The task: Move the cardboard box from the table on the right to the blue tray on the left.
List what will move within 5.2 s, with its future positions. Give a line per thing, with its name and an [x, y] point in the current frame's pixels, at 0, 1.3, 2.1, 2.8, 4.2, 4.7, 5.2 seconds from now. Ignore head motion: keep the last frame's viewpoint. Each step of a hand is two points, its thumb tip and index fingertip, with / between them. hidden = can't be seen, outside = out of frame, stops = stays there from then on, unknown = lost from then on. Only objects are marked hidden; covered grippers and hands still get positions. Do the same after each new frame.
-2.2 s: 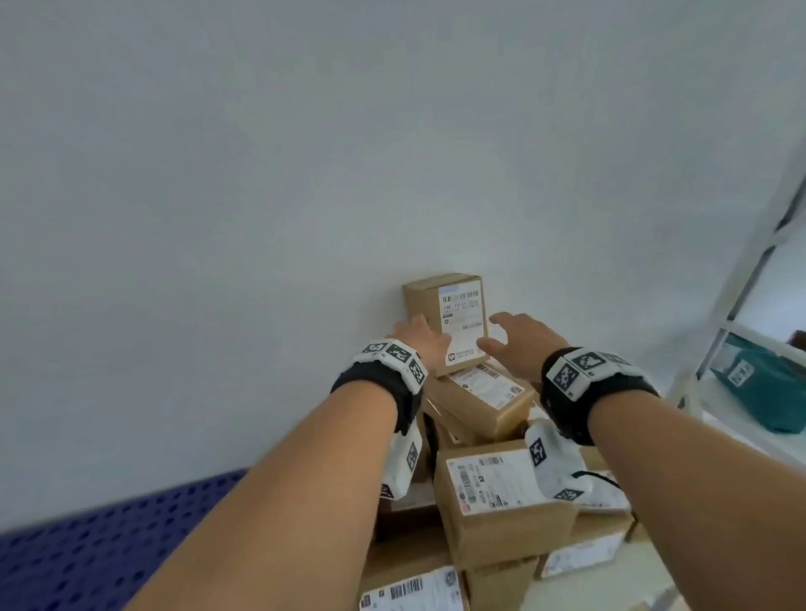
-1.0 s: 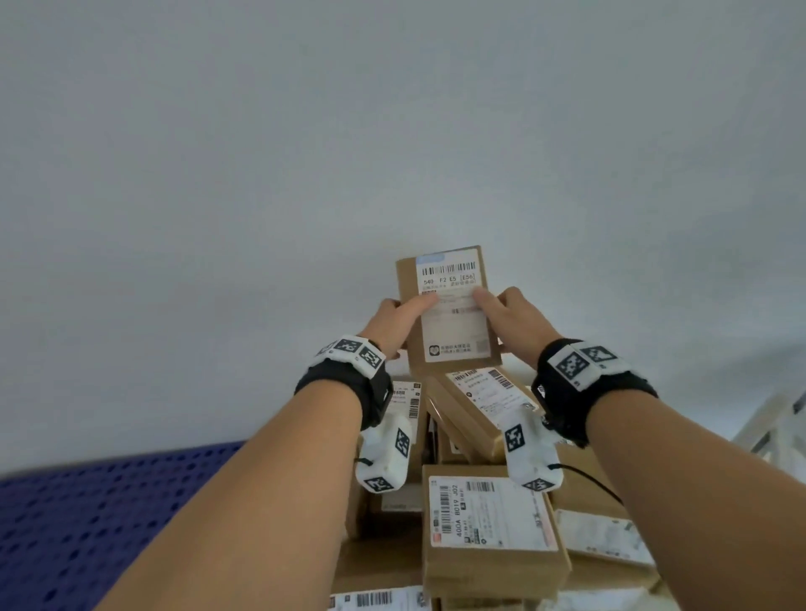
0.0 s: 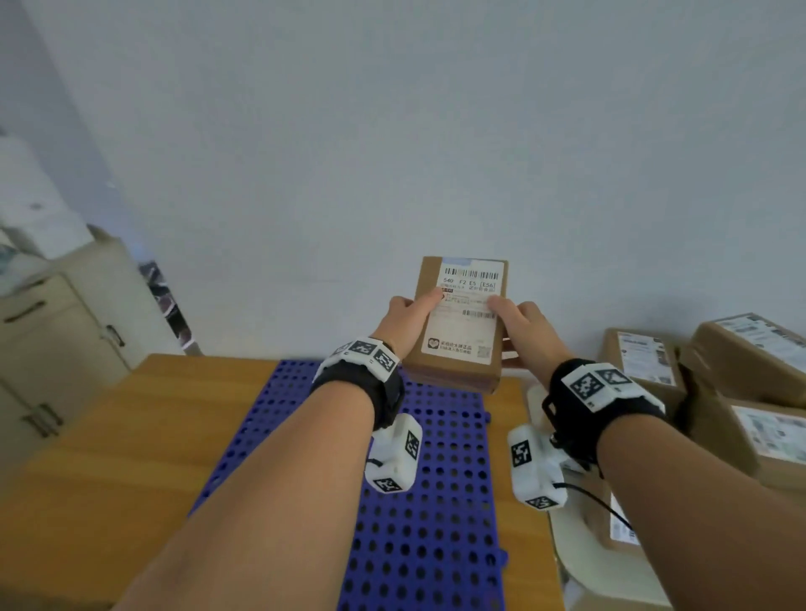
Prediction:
cardboard box with blue-marked white label: [458, 322] [315, 393] [311, 402] stops
left hand: [445, 279]/[427, 308] [305, 376]/[304, 393] [304, 385]/[303, 403] [324, 365]/[335, 341] [745, 469]/[718, 416] [784, 404]/[735, 367] [757, 337]/[698, 309]
right hand: [486, 295]/[495, 318] [329, 381]/[335, 397] [327, 391]/[332, 406] [355, 374]/[365, 362] outside outside outside

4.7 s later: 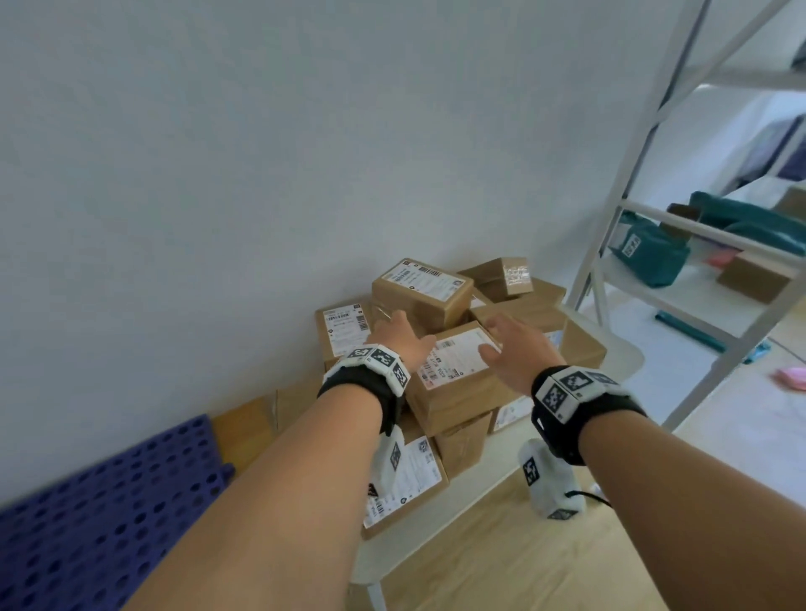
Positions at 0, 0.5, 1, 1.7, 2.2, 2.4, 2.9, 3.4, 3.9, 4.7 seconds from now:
cardboard box with white barcode label: [422, 292] [422, 292] [422, 292] [419, 257] [374, 231] [344, 257] [271, 306] [220, 410] outside outside
left hand: [432, 335]/[401, 314] [406, 282]/[364, 271] [408, 281]/[395, 294] [398, 245]/[374, 243] [345, 201]/[335, 237] [301, 224]/[312, 249] [246, 279]/[244, 298] [182, 384]/[197, 397] outside outside
right hand: [481, 343]/[484, 322] [467, 292]/[470, 275] [440, 284]/[447, 277] [441, 239]/[447, 244] [402, 201]/[408, 225] [375, 222]/[380, 247] [310, 265]/[319, 293] [258, 357]/[275, 384] outside/[23, 471] outside/[37, 544]

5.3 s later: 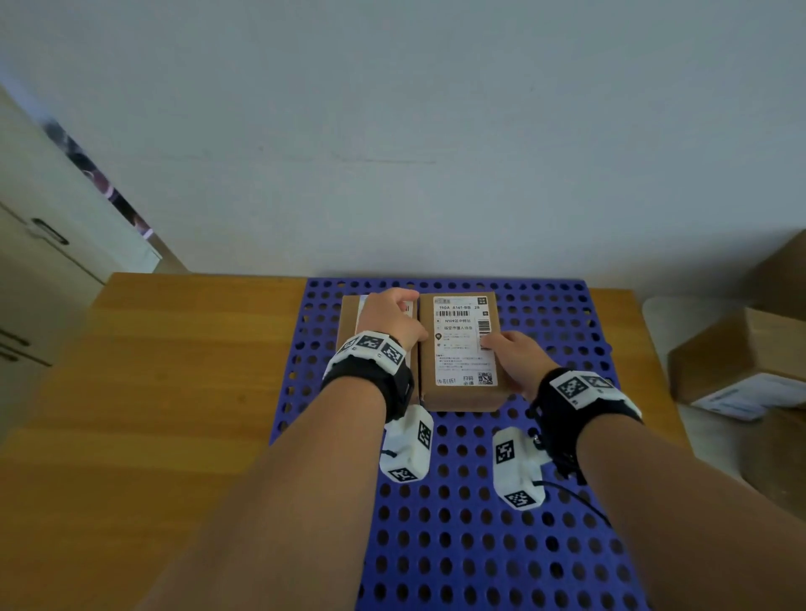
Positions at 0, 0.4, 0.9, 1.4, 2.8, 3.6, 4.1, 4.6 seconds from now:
cardboard box with white barcode label: [462, 349] [464, 350] [484, 359] stops
cardboard box with red-marked white label: [743, 363] [743, 363] [743, 363] [743, 363] [776, 363] [771, 341] outside outside
left hand: [424, 332]/[415, 293] [426, 332]/[423, 297] [498, 327]/[504, 300] [671, 360]/[676, 323] [759, 395]/[757, 296] [765, 371]/[737, 287] outside/[795, 289] outside/[781, 309]
right hand: [480, 338]/[477, 347] [480, 338]/[492, 339] [557, 348]/[562, 320] [758, 390]/[747, 357] outside outside outside outside

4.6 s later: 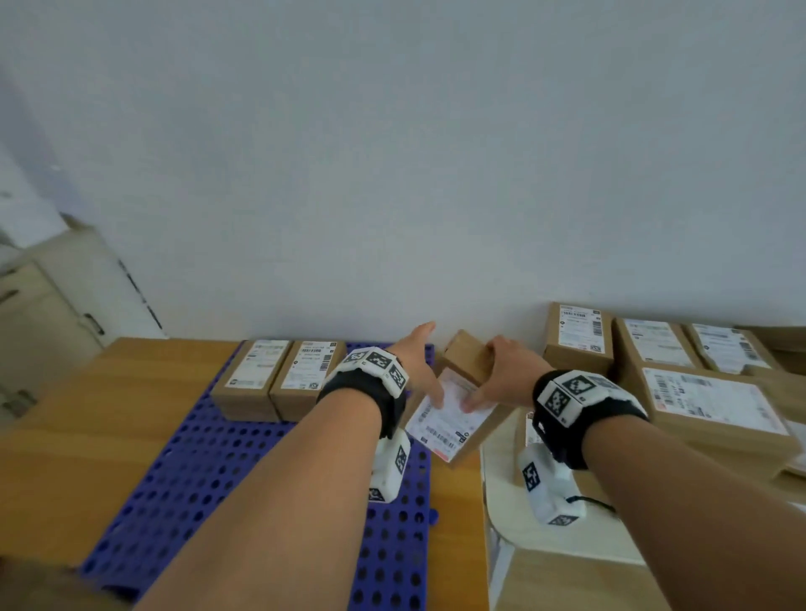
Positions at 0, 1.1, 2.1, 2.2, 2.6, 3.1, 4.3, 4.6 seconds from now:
cardboard box with red-marked white label: [458, 398] [356, 319] [372, 376] [371, 376] [373, 380] [364, 374] stops
cardboard box with white barcode label: [529, 441] [529, 441] [529, 441] [529, 441] [529, 441] [529, 441] [529, 441] [570, 440]
left hand: [442, 408]/[429, 322] [333, 309]/[333, 297] [344, 362]/[347, 337] [345, 363]/[349, 338] [345, 363]/[350, 339] [349, 353]/[362, 340] [537, 451]/[531, 391] [539, 466]/[529, 399]
right hand: [461, 412]/[484, 360] [357, 302]/[390, 329] [372, 357]/[390, 380] [374, 365]/[376, 380] [378, 371]/[389, 379] [377, 363]/[393, 343] [561, 437]/[562, 414] [556, 449]/[554, 424]

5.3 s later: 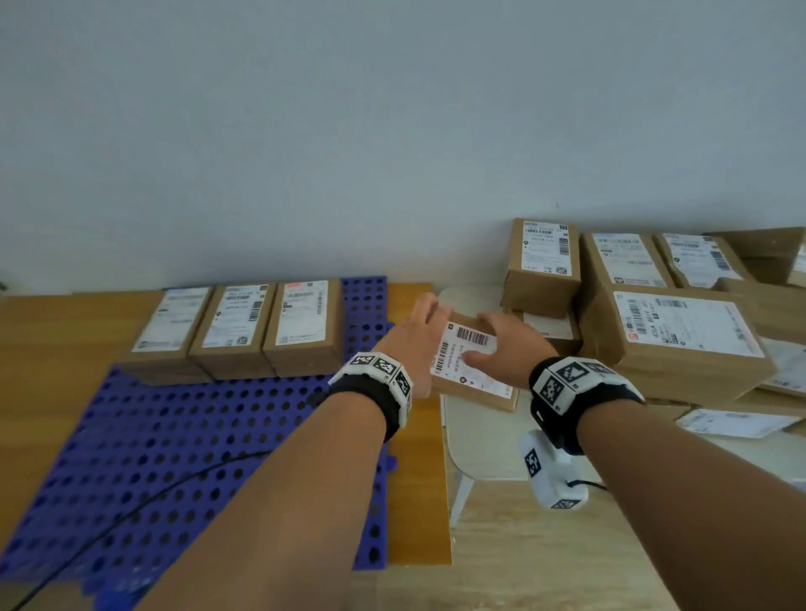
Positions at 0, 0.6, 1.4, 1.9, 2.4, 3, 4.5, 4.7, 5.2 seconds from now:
cardboard box with white barcode label: [476, 362] [375, 352] [270, 378] [148, 428] [162, 422] [157, 408] stops
larger cardboard box with red-marked label: [678, 338] [678, 338] [678, 338] [678, 338] [678, 338] [678, 338] [678, 338] [678, 338] [643, 346]
left hand: [420, 385]/[445, 309] [306, 349]/[355, 286] [222, 342]/[234, 356] [112, 396]/[116, 401] [136, 395]/[136, 405] [115, 359]/[114, 365] [629, 289]/[597, 297] [640, 288]/[606, 282] [676, 293]/[611, 335]
right hand: [462, 354]/[476, 319] [326, 325]/[365, 304] [248, 355]/[296, 366] [141, 414]/[162, 429] [161, 409]/[168, 419] [189, 381]/[193, 390] [706, 305]/[705, 296] [724, 310]/[735, 290] [709, 332]/[730, 309]

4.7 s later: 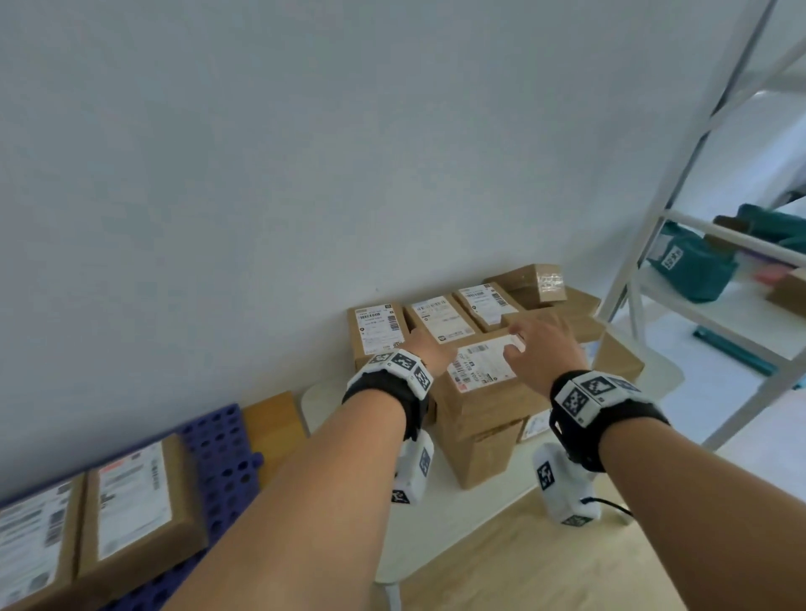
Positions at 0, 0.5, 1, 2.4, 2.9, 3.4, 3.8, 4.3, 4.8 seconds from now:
larger cardboard box with red-marked label: [487, 378] [479, 381] [462, 370] outside outside outside outside outside outside
left hand: [452, 347]/[430, 347] [476, 342]/[452, 385] [461, 323]/[437, 343] [31, 590]/[81, 580] outside outside outside outside [66, 564]/outside
right hand: [507, 346]/[508, 328] [507, 363]/[513, 340] [503, 343]/[506, 325] outside outside outside outside outside [158, 576]/[188, 573]

